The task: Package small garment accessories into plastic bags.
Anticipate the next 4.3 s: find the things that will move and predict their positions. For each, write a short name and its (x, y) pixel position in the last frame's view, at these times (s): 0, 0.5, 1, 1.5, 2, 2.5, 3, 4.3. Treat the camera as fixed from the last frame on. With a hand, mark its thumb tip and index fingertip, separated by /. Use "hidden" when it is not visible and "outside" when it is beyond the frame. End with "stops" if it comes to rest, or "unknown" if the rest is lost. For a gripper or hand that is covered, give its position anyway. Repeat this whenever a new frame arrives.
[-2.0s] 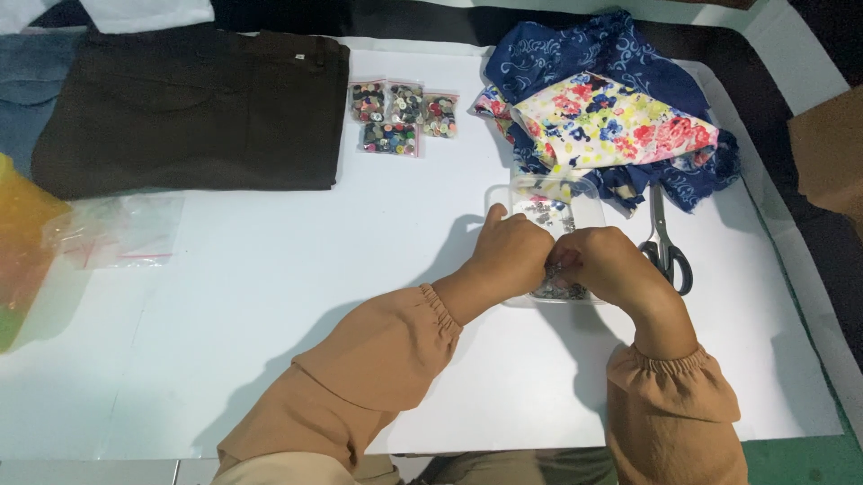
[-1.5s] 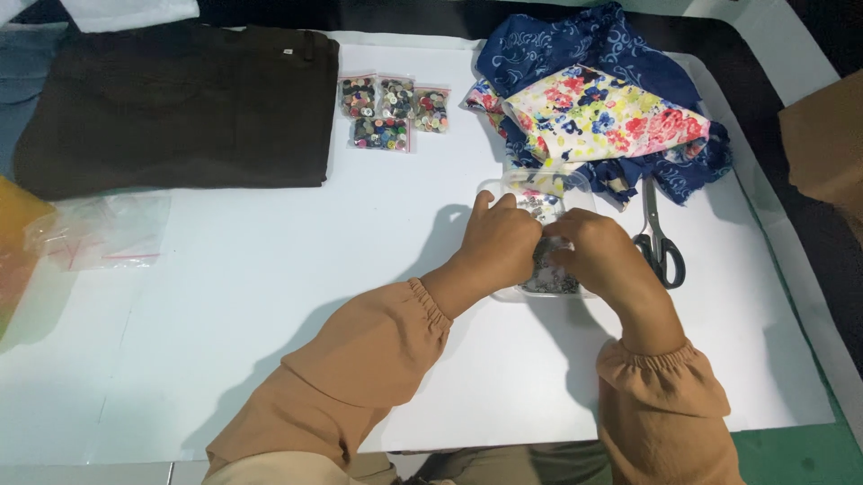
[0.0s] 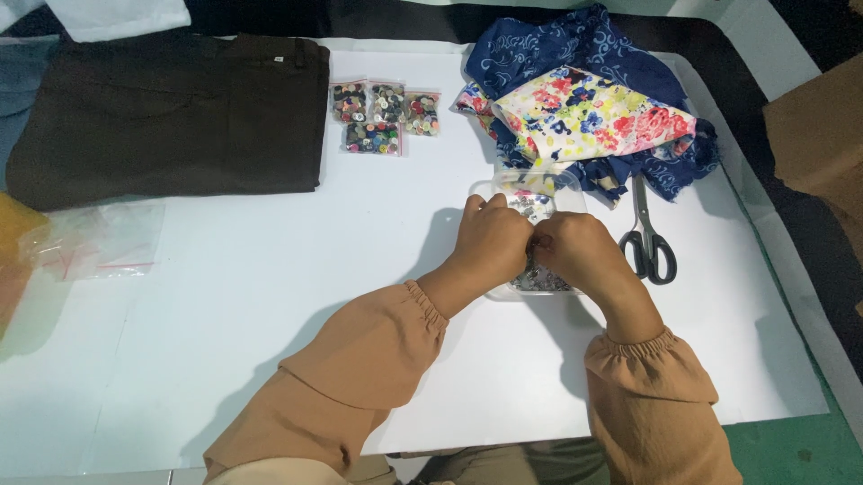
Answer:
bunch of small silver fasteners: hidden hidden hidden (537, 217) (539, 198) (537, 198) (456, 223) (380, 253)
left hand: (513, 242)/(514, 252) (515, 234)/(524, 233) (513, 241)/(522, 241) (523, 222)/(527, 222) (533, 205)/(535, 206) (530, 197)/(535, 193) (454, 224)/(458, 217) (363, 272)/(367, 250)
right hand: (538, 248)/(536, 238) (538, 244)/(535, 229) (545, 229)/(543, 218) (545, 221)/(544, 209) (543, 213)/(544, 201) (549, 205)/(547, 190) (459, 230)/(457, 217) (400, 258)/(392, 243)

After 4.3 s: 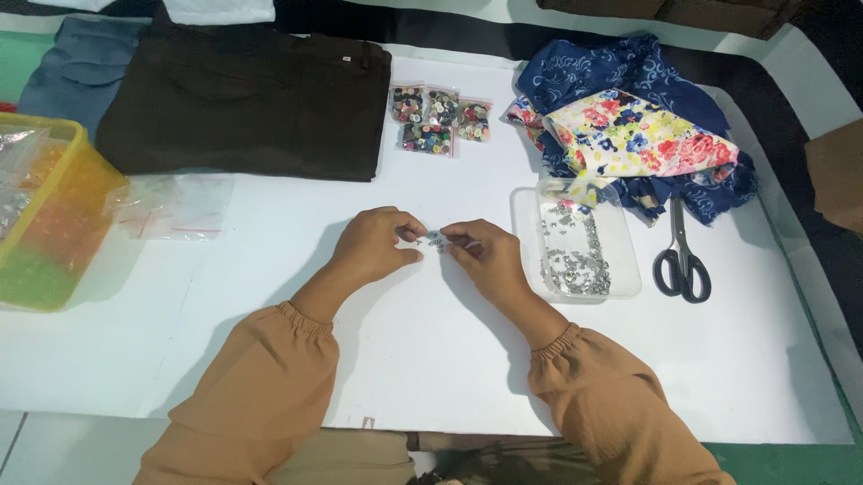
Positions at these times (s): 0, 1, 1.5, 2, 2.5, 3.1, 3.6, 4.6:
left hand: (417, 256)/(422, 236) (566, 271)/(565, 264) (550, 249)/(556, 252) (557, 244)/(557, 251) (564, 229)/(567, 229) (415, 237)/(418, 227) (418, 241)/(426, 228) (413, 232)/(422, 217)
right hand: (451, 247)/(445, 232) (606, 246)/(595, 234) (586, 256)/(575, 252) (588, 253)/(578, 247) (593, 230)/(592, 222) (462, 250)/(457, 247) (447, 237)/(441, 230) (448, 244)/(440, 222)

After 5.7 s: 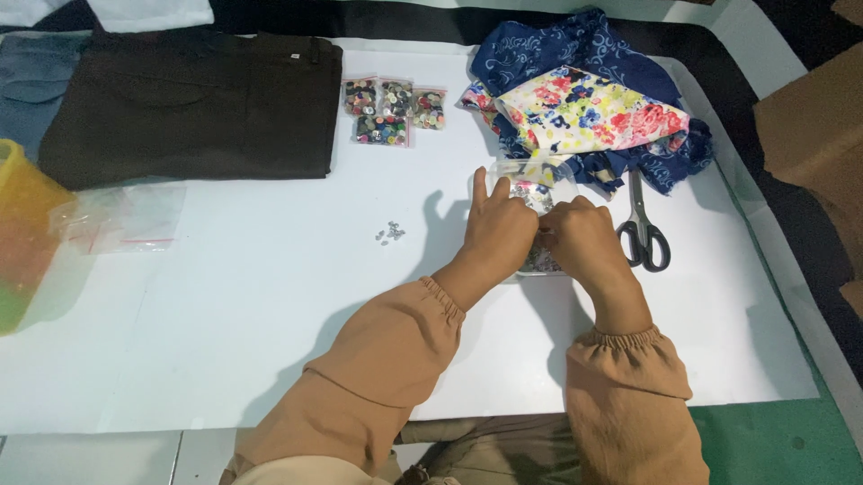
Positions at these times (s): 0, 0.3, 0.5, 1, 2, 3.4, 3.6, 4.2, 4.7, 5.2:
small clear zip bag: hidden hidden hidden hidden hidden (144, 237) (144, 243) (188, 234) (260, 203) (336, 194)
left hand: (512, 235)/(520, 235) (516, 225)/(521, 230) (516, 224)/(521, 231) (519, 229)/(521, 231) (377, 246)/(380, 243) (126, 257)/(134, 237) (126, 250)/(134, 243) (163, 241)/(165, 238) (250, 200)/(244, 198) (328, 192)/(319, 196)
right hand: (545, 239)/(538, 228) (544, 239)/(537, 228) (542, 240)/(536, 234) (542, 235)/(536, 228) (410, 236)/(405, 231) (176, 274)/(158, 258) (155, 265)/(143, 233) (192, 220)/(190, 219) (254, 194)/(245, 182) (330, 189)/(334, 182)

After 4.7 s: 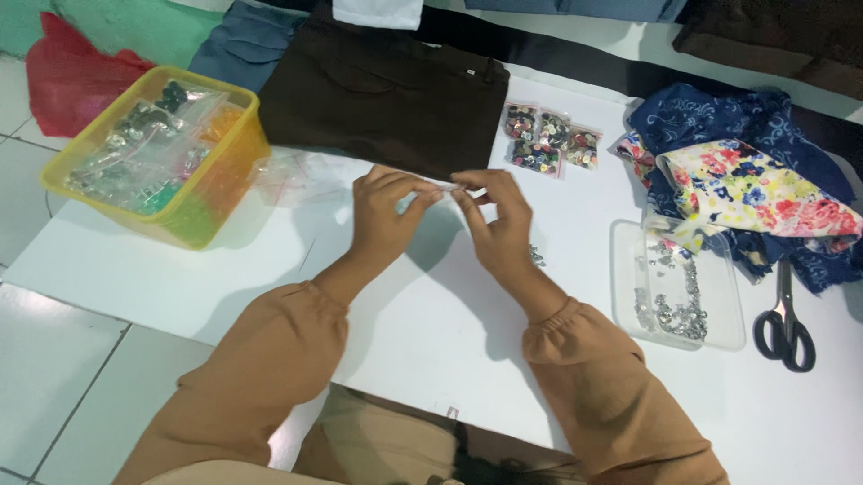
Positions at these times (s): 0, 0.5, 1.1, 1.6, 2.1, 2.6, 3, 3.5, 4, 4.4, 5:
small clear zip bag: (445, 197) (503, 206) (508, 218) (497, 214) (499, 216) (500, 222) (500, 221) (499, 220) (500, 219) (504, 226) (506, 227)
left hand: (438, 192)/(437, 189) (496, 202)/(494, 204) (523, 235)/(525, 188) (513, 222)/(506, 188) (520, 223)/(508, 187) (525, 232)/(516, 191) (522, 232)/(512, 193) (520, 229)/(510, 191) (521, 231)/(511, 193) (526, 235)/(518, 198) (529, 239)/(519, 202)
right hand: (453, 189)/(454, 177) (509, 200)/(512, 195) (518, 214)/(516, 202) (546, 229)/(538, 221) (537, 243)/(525, 235) (537, 211)/(536, 199) (539, 210)/(538, 194) (530, 249)/(521, 238) (532, 249)/(522, 237) (538, 221)/(538, 204) (530, 216)/(531, 199)

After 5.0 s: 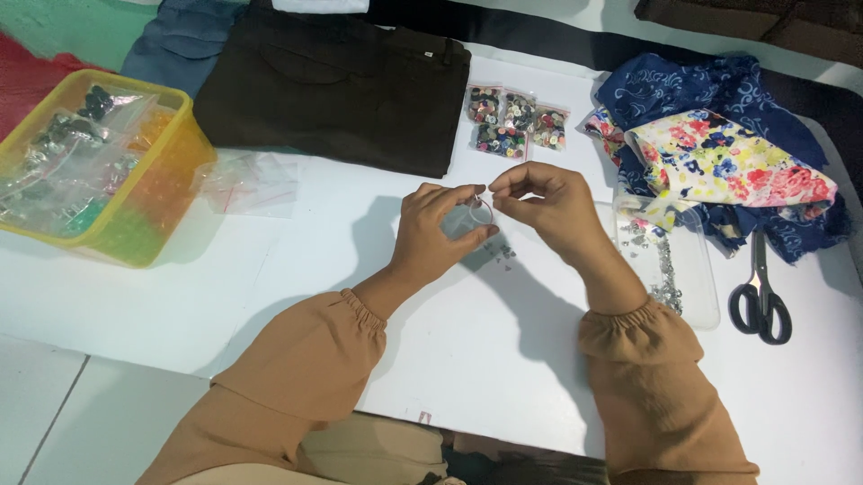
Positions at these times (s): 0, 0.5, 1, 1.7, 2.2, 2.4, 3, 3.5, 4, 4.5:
left hand: (494, 229)/(481, 191) (487, 223)/(487, 189) (486, 220)/(482, 174) stops
right hand: (494, 206)/(494, 187) (514, 226)/(508, 216) (523, 246)/(511, 233) (508, 244)/(498, 237) (513, 233)/(507, 221) (515, 208)/(513, 196) (499, 198)/(500, 184) (506, 245)/(499, 234) (526, 252)/(516, 244) (518, 255)/(510, 249)

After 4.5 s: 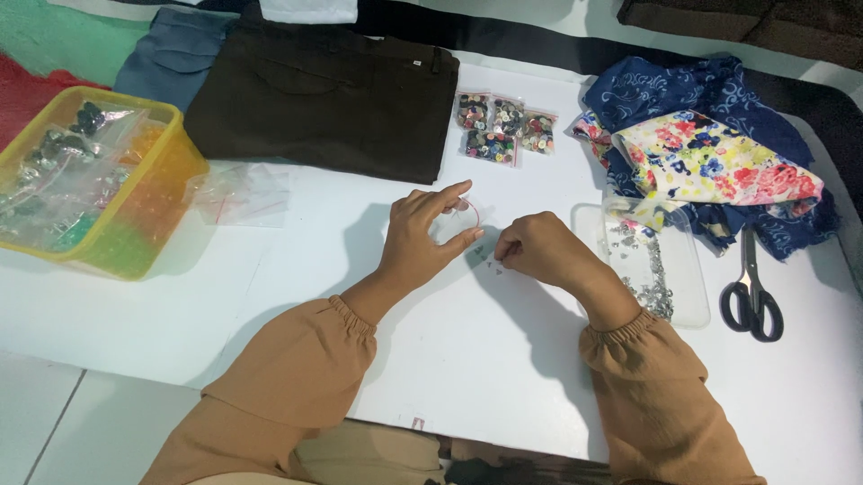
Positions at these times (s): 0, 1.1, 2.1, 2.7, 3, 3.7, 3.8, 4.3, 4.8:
right hand: (507, 258)/(499, 253) (485, 226)/(484, 216) (482, 248)/(477, 241) (490, 230)/(487, 219) (489, 212)/(487, 202) (492, 257)/(484, 240) (486, 265)/(481, 248) (495, 249)/(486, 243) (491, 209)/(489, 195)

